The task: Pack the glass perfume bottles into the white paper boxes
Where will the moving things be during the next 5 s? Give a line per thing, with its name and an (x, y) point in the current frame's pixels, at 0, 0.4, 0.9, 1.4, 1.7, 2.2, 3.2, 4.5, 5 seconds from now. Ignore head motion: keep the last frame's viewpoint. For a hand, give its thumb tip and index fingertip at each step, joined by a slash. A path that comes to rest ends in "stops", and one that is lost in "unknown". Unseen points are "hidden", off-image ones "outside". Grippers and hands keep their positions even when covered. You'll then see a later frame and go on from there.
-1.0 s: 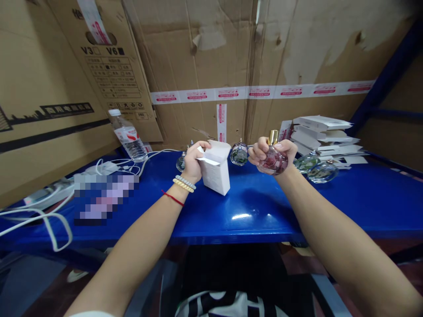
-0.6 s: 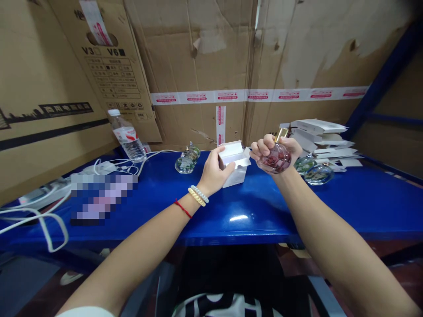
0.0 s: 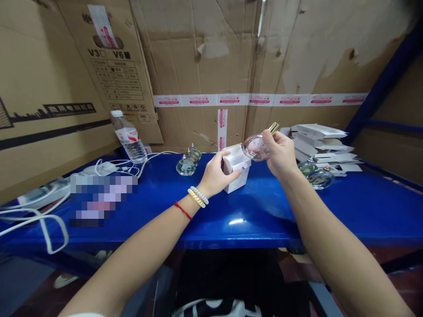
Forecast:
pink glass perfume bottle with gold cap: (258, 147) (242, 154) (242, 161) (243, 160) (242, 161) (239, 160) hidden hidden hidden
white box with pink flower print: (237, 171) (241, 177) (243, 179) (242, 178) (243, 179) (242, 178) (239, 179) (235, 176) (235, 177)
left hand: (239, 171)/(230, 155) (244, 176)/(236, 154) (242, 176)/(236, 156) (242, 177)/(236, 157) (243, 177)/(236, 159) (242, 175)/(235, 159) (241, 173)/(235, 160) (223, 156)/(224, 154) (228, 163)/(223, 161)
right hand: (265, 130)/(260, 139) (244, 148)/(246, 146) (240, 153)/(242, 156) (240, 159)/(240, 160) (238, 163)/(242, 164) (243, 153)/(240, 148) (240, 169)/(238, 169) (243, 163)/(242, 154) (241, 163)/(240, 154)

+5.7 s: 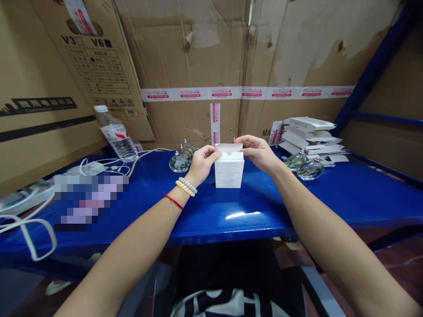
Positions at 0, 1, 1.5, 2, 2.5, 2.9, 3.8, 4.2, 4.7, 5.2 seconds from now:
left hand: (223, 152)/(217, 155) (219, 163)/(227, 157) (223, 157)/(212, 156) (221, 159)/(213, 154) (221, 159)/(216, 153) (220, 157)/(208, 151) (223, 159)/(215, 154) (224, 166)/(226, 160) (227, 168)/(225, 160) (227, 181)/(227, 154)
right hand: (239, 152)/(236, 144) (229, 157)/(232, 151) (249, 155)/(236, 145) (239, 154)/(234, 145) (236, 152)/(233, 148) (235, 151)/(233, 144) (233, 157)/(230, 154) (235, 165)/(232, 159) (235, 168)/(230, 159) (237, 168)/(230, 158)

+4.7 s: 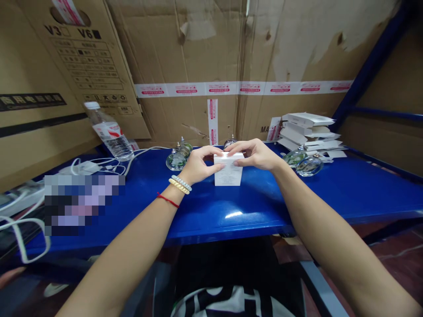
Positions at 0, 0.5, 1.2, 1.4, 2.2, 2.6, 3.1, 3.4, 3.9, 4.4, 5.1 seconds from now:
white box with pink flower print: (228, 170) (227, 169) (222, 174) (216, 176) (153, 144) (161, 140) (158, 140) (159, 140) (153, 137) stops
left hand: (225, 166)/(223, 157) (225, 179)/(225, 152) (224, 169)/(228, 154) (217, 172)/(224, 162) (153, 141)/(149, 135) (156, 134)/(159, 130) (152, 136)/(158, 131) (153, 132)/(158, 123) (182, 121)/(187, 110) (220, 173)/(220, 166) (221, 174)/(220, 170)
right hand: (234, 166)/(228, 156) (235, 166)/(228, 156) (230, 172)/(230, 152) (226, 175)/(227, 160) (217, 184)/(215, 173) (216, 189)/(212, 177) (215, 188)/(213, 177) (217, 182)/(214, 174) (239, 150)/(236, 151) (247, 146)/(243, 144) (297, 116)/(319, 115)

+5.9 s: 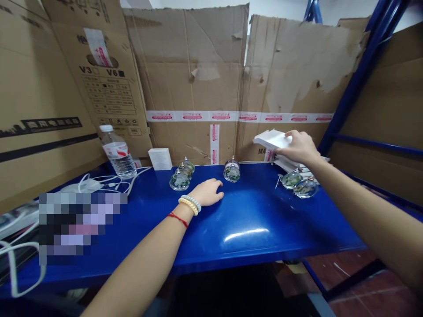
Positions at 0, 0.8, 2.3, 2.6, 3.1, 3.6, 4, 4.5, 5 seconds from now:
white box with green flower print: (272, 140) (226, 172) (223, 171) (225, 169) (223, 169) stops
left hand: (223, 193)/(223, 187) (227, 169)/(220, 164) (211, 160)/(207, 154) (226, 196)/(221, 160) (225, 184)/(219, 160) (221, 174)/(221, 161) (226, 187)/(221, 160) stops
right hand: (275, 151)/(284, 137) (231, 184)/(224, 176) (232, 184)/(227, 162) (236, 181)/(228, 163) (237, 198)/(228, 162) (235, 186)/(228, 165) (236, 186)/(228, 165) (236, 188)/(227, 165) (235, 184)/(227, 166)

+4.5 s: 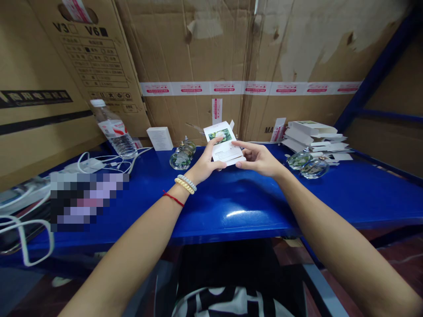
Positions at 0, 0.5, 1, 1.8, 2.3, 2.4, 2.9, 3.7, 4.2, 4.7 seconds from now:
white box with green flower print: (223, 144) (223, 144) (225, 146) (229, 144) (234, 161) (234, 161) (230, 163) (218, 152) (225, 151) (223, 152)
left hand: (226, 165)/(223, 136) (225, 166)/(223, 139) (230, 169)/(226, 140) (227, 171)/(229, 141) (233, 169)/(218, 136) (234, 170)/(223, 140) (236, 174)/(220, 137) (226, 162)/(206, 137) (230, 163)/(210, 137) (229, 163)/(210, 137)
right hand: (237, 166)/(229, 142) (237, 162)/(229, 144) (235, 167)/(230, 149) (239, 155)/(240, 134) (241, 179)/(230, 166) (240, 179)/(231, 166) (230, 188)/(232, 178) (329, 120)/(324, 119) unknown

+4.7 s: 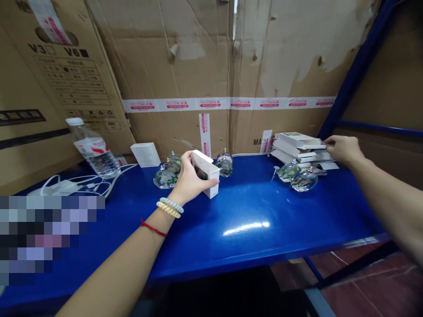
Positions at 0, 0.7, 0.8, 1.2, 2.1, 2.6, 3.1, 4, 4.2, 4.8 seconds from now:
white box with green flower print: (206, 173) (201, 174) (202, 175) (192, 166) (192, 166) (192, 166) (192, 166) (192, 166) (192, 166) hidden
plain white cardboard insert: (301, 141) (294, 108) (293, 99) (260, 157) (241, 185) (221, 163) (228, 175) (226, 174) (224, 173) (214, 165)
left hand: (217, 181)/(196, 154) (217, 181)/(183, 147) (217, 181)/(182, 147) (203, 165)/(182, 146) (241, 186)/(236, 174) (222, 175)/(212, 166) (224, 182)/(224, 165) (228, 176)/(228, 163) (233, 188)/(231, 169) (206, 157)/(211, 155)

